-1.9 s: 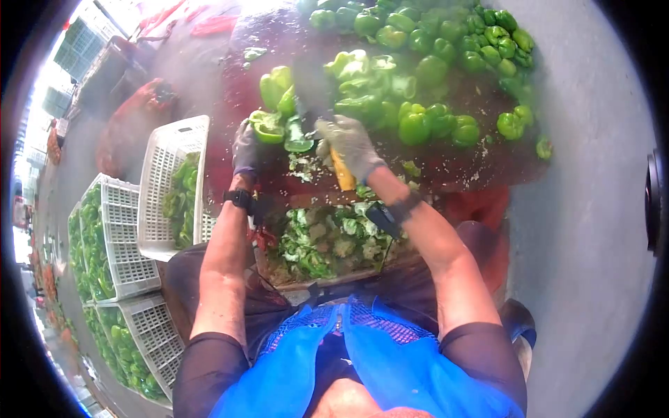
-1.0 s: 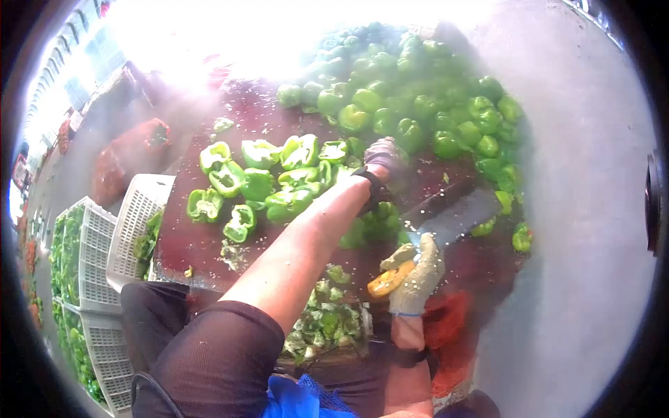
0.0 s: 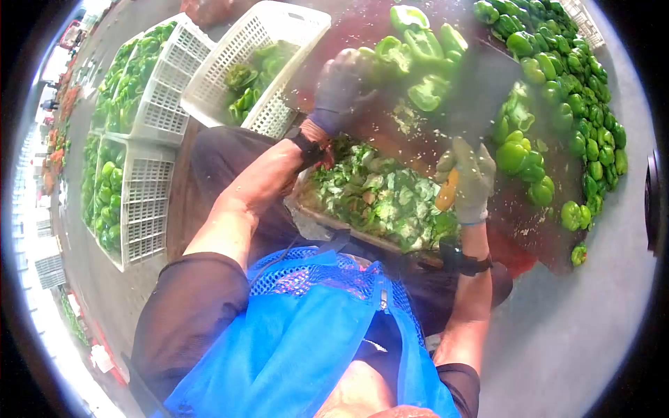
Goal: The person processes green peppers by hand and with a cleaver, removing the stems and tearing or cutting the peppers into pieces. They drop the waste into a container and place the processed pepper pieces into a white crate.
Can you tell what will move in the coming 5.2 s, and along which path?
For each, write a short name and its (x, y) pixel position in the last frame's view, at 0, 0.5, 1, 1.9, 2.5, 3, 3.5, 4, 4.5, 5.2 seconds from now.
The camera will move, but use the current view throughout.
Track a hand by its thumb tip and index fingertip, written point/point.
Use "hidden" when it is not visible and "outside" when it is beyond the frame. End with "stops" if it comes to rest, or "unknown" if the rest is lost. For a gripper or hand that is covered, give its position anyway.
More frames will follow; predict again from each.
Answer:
cleaver with yellow handle: (477, 110) (402, 70) (376, 90) (502, 97) (573, 176) (567, 179) (574, 184) (519, 127) (399, 93) (501, 119)
green bell pepper: (367, 63) (382, 62) (363, 80) (428, 80) (444, 111) stops
green bell pepper: hidden hidden hidden hidden hidden (548, 68) (544, 54) (379, 93) (376, 91) (386, 94)
left hand: (372, 84)/(370, 56) (371, 92)/(375, 79) (362, 85)/(354, 72) (415, 64)/(414, 53) (531, 80)/(535, 73) (541, 81)/(539, 67) (531, 55)/(533, 53) (359, 78)/(364, 81) (364, 86)/(362, 80) (366, 87)/(368, 82)
right hand: (459, 139)/(452, 140) (402, 100)/(398, 107) (374, 109)/(377, 114) (492, 113)/(480, 114) (552, 185)/(543, 187) (546, 198)/(538, 196) (548, 197)/(542, 199) (495, 158)/(486, 158) (402, 120)/(403, 122) (497, 137)/(482, 143)

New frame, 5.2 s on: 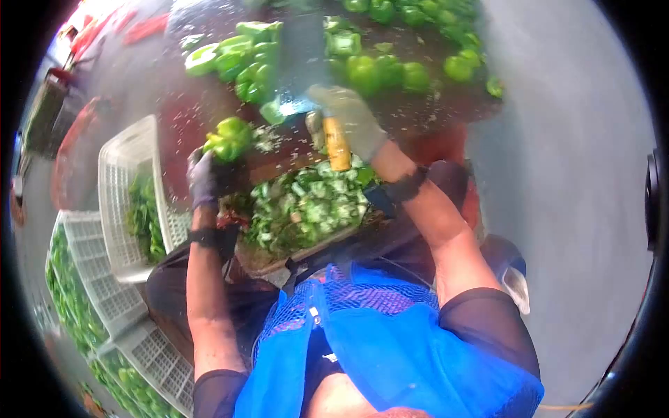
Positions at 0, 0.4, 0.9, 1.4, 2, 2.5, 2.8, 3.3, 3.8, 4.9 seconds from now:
cleaver with yellow handle: (305, 75) (467, 111) (494, 69) (471, 65) (447, 78) (462, 93) (429, 86) stops
green bell pepper: (228, 139) (220, 140) (217, 133) (219, 132) (221, 129) (219, 131) (218, 134) (214, 140) (212, 159) (211, 155)
small whole green pepper: (458, 68) (458, 68) (458, 68) (435, 72) (420, 61) stops
left hand: (211, 149)/(210, 144) (205, 144)/(208, 141) (209, 138)/(209, 134) (205, 137)/(207, 135) (213, 131)/(209, 127) (219, 139)/(213, 130) (203, 143)/(192, 135) (223, 157)/(208, 137) (218, 175)/(205, 154) (220, 167)/(202, 144)
right hand: (319, 89)/(314, 104) (463, 106)/(447, 108) (475, 72)/(472, 81) (454, 76)/(455, 85) (433, 77)/(432, 83) (475, 94)/(467, 99) (464, 86)/(460, 97) (455, 85)/(459, 96) (265, 143)/(259, 128) (215, 153)/(214, 151)

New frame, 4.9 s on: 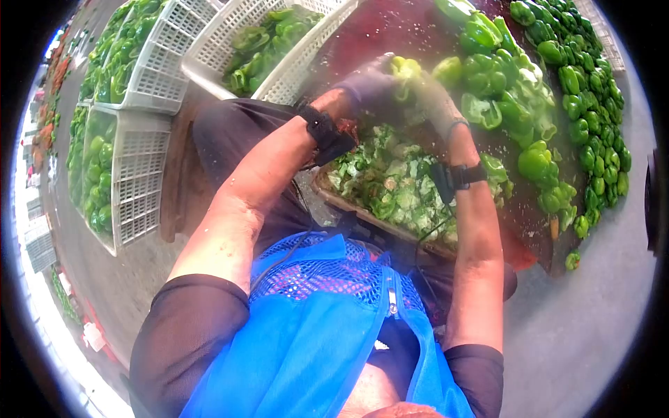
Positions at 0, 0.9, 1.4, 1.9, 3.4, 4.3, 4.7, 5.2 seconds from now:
green bell pepper: (405, 75) (412, 79) (420, 78) (406, 87) (429, 78) (429, 84) (428, 90) (428, 96)
left hand: (405, 94)/(409, 60) (403, 79)/(407, 70) (425, 83)/(424, 56) (406, 82)/(415, 70) (416, 77)/(414, 68) (429, 86)/(419, 77) (421, 85)/(421, 80) (406, 58)/(417, 64)
right hand: (409, 78)/(404, 74) (418, 75)/(410, 75) (419, 81)/(413, 77) (416, 83)/(411, 79) (434, 82)/(434, 76) (435, 89)/(431, 75) (435, 84)/(431, 74) (440, 92)/(435, 83)

